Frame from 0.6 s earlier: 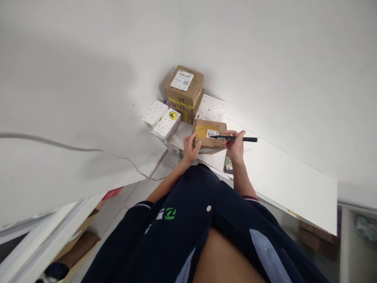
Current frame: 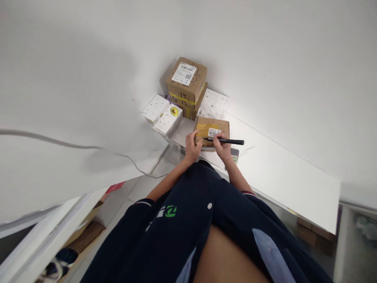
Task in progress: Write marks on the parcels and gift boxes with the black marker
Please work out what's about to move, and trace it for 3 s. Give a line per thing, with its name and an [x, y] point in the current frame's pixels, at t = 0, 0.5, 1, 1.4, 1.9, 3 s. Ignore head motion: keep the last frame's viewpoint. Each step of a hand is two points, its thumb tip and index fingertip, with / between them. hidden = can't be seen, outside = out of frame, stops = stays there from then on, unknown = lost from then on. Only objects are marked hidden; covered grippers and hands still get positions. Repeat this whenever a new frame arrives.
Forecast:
black marker: [224, 141] [222, 141] [222, 141] [248, 137] hidden [215, 155]
right hand: [214, 136]/[215, 140] [210, 137]/[212, 140] [210, 137]/[212, 140] [242, 129]/[238, 136] [219, 152]/[220, 152] [236, 150]/[233, 155]

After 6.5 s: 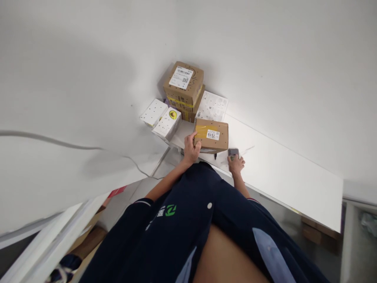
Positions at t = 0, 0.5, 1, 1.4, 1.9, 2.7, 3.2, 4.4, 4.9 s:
flat brown parcel with wide yellow tape: [211, 135] [209, 136] [214, 144] [242, 142] [258, 137] [256, 132] stops
black marker: [216, 156] [216, 156] [216, 156] [216, 156] [216, 156] [216, 146] [223, 134] [225, 150] [229, 151]
large white Super Meal avocado box: [213, 108] [213, 108] [213, 108] [213, 108] [213, 108] [212, 110] [212, 112] [206, 133] [205, 136]
left hand: [198, 142]/[197, 133] [195, 144]/[192, 134] [208, 165]/[214, 154] [217, 154]/[228, 150] [227, 155]/[236, 155] [197, 126]/[191, 119] [199, 127]/[194, 119] [189, 145]/[186, 135] unknown
right hand: [229, 157]/[236, 155] [220, 142]/[217, 144] unknown

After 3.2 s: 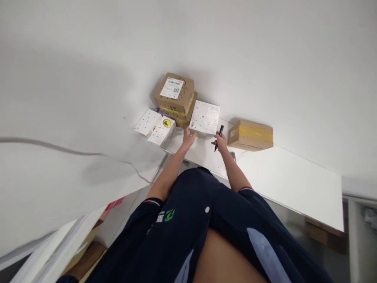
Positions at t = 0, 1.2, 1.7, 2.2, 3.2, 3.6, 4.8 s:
black marker: [219, 138] [221, 155] [225, 156] [223, 151] [225, 144] [204, 146] [207, 145]
large white Super Meal avocado box: [204, 119] [199, 141] [198, 144] [197, 146] [197, 150] [197, 147] [197, 146]
left hand: [195, 133]/[189, 125] [186, 152]/[182, 142] unknown
right hand: [215, 136]/[216, 132] [215, 152]/[216, 150] [220, 150]/[222, 150] [217, 144]/[219, 145] [231, 133]/[219, 137] [198, 140]/[200, 142] [203, 138]/[202, 139]

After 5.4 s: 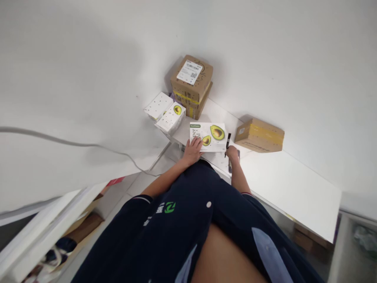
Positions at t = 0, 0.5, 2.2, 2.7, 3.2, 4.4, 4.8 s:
black marker: [227, 145] [222, 153] [222, 153] [222, 153] [222, 153] [245, 151] [304, 168]
smartphone: [234, 161] [234, 160] [200, 147] [202, 147] [236, 152] [234, 161] [234, 161]
large white Super Meal avocado box: [208, 137] [208, 137] hidden hidden [208, 136] [222, 133] [291, 134]
right hand: [226, 150]/[226, 150] [228, 157]/[238, 154] [207, 139]/[192, 140] [210, 138]/[196, 140] [235, 149]/[239, 147] [243, 146]/[244, 145] [304, 158]/[302, 157]

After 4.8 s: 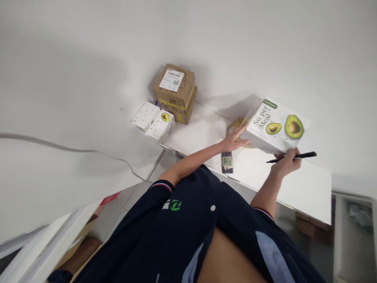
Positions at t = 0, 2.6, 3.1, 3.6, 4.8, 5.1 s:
black marker: [292, 157] [211, 150] [210, 149] [209, 154] [219, 138] [208, 147]
small brown carton with narrow yellow tape: [174, 86] [193, 138] [192, 143] [189, 141] [187, 139] [186, 139]
left hand: [249, 141]/[250, 125] [180, 149]/[183, 147] [185, 148]/[183, 146] [179, 156]/[178, 146] [196, 155]/[197, 148] [196, 154]/[198, 145]
right hand: [291, 148]/[289, 147] [205, 146]/[207, 143] [201, 145]/[203, 141] [204, 144]/[202, 150] [223, 131]/[213, 134] [201, 142]/[204, 143]

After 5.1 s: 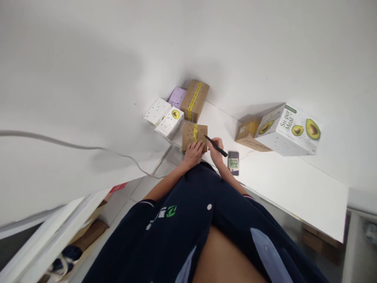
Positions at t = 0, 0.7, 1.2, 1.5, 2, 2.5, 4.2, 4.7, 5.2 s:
smartphone: [233, 163] [233, 163] [233, 163] [233, 163] [233, 163] [232, 160] [198, 151] [200, 151] [204, 150]
right hand: [209, 141]/[212, 142] [206, 141]/[207, 140] [207, 141]/[208, 140] [215, 139]/[215, 139] [218, 146]/[215, 140] [225, 157]/[237, 152] [209, 145]/[195, 146] [210, 144]/[196, 147] [213, 143]/[201, 144]

